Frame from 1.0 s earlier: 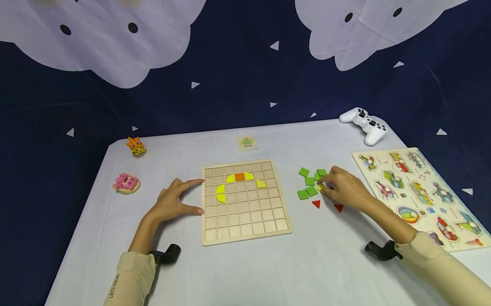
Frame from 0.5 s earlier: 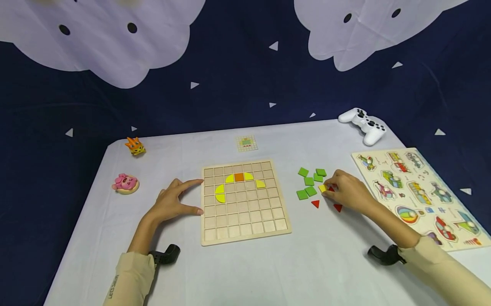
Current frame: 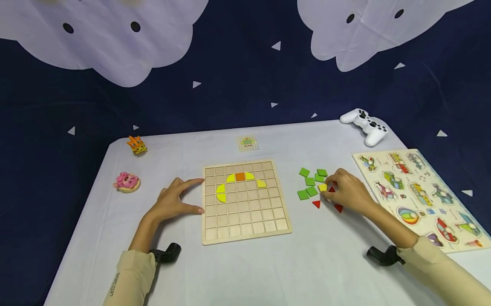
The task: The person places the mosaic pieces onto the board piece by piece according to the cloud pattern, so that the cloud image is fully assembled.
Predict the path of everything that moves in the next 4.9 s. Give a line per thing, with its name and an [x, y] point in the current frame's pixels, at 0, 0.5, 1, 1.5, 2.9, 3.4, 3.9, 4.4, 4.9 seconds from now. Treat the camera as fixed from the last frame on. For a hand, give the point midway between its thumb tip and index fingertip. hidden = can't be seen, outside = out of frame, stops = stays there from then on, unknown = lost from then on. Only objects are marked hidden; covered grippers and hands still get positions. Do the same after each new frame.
yellow quarter-circle tile: [323, 187] [294, 186] [269, 192] [263, 192] stops
green square tile: [305, 172] [305, 172] [305, 172] [305, 172] [304, 171] [303, 172] [283, 173] [255, 181] [241, 185]
right hand: [325, 190] [297, 189] [272, 194] [265, 196] [305, 172] [306, 174] [286, 176] [257, 182] [241, 187]

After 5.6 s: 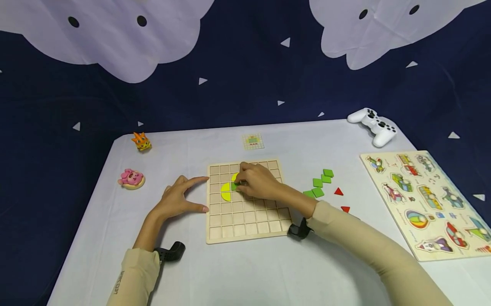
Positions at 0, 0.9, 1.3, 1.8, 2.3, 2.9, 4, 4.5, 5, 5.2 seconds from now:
green square tile: hidden hidden hidden [316, 182] [313, 180] [279, 181] [245, 185] stops
right hand: [236, 187] [269, 179] [305, 180] [319, 182] [316, 183] [281, 184] [246, 187] [249, 182] [299, 174] [317, 171]

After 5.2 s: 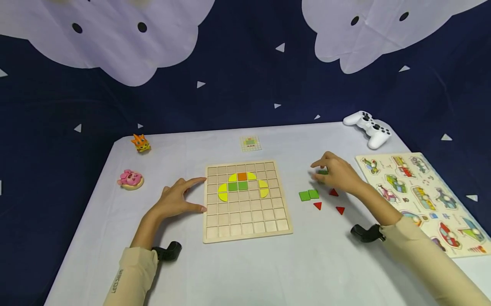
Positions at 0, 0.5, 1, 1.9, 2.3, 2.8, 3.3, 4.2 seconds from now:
green square tile: [323, 172] [323, 173] [323, 171] [298, 170] [271, 179] [254, 183] stops
right hand: [313, 172] [327, 173] [328, 172] [302, 172] [274, 181] [257, 186] [255, 187] [296, 193]

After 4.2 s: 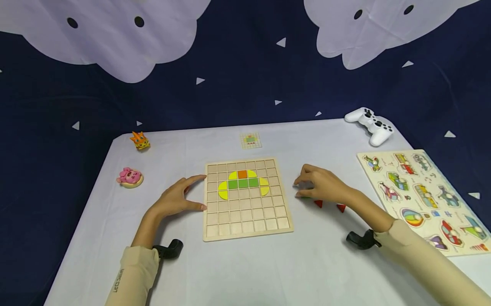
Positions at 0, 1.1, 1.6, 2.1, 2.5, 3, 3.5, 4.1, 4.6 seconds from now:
green square tile: hidden [287, 188] [255, 191] [234, 193] stops
green square tile: [314, 192] [314, 192] [314, 192] [314, 192] [314, 192] [314, 192] [314, 192] [312, 191] [294, 188]
right hand: [296, 191] [289, 191] [257, 193] [237, 195] [234, 196] [256, 189] [306, 189] [313, 193] [296, 191]

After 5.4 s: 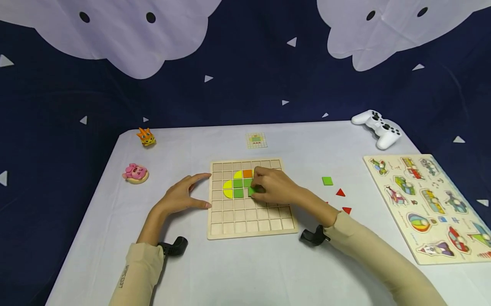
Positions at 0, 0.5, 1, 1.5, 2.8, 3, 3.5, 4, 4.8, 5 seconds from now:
green square tile: [327, 180] [327, 180] [327, 180] [327, 179] [282, 185] [272, 188] [259, 191] stops
right hand: [253, 194] [250, 193] [291, 184] [325, 181] [285, 188] [274, 190] [262, 193] [274, 188] [326, 205] [326, 204]

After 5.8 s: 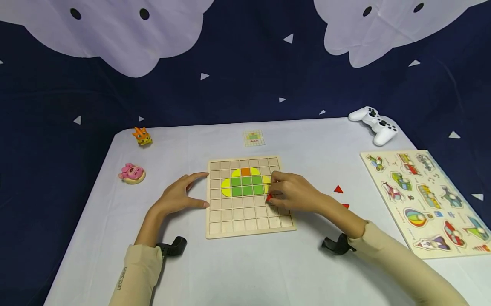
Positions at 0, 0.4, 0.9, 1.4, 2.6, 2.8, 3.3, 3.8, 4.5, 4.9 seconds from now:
red triangle tile: [269, 197] [243, 201] [237, 204] stops
red triangle tile: [346, 206] [346, 206] [346, 206] [346, 206] [344, 204] [345, 204] [342, 202] [325, 200] [267, 201] [251, 202]
right hand: [270, 200] [243, 203] [237, 204] [241, 202] [343, 205] [347, 207] [343, 205] [327, 203] [269, 203] [253, 203]

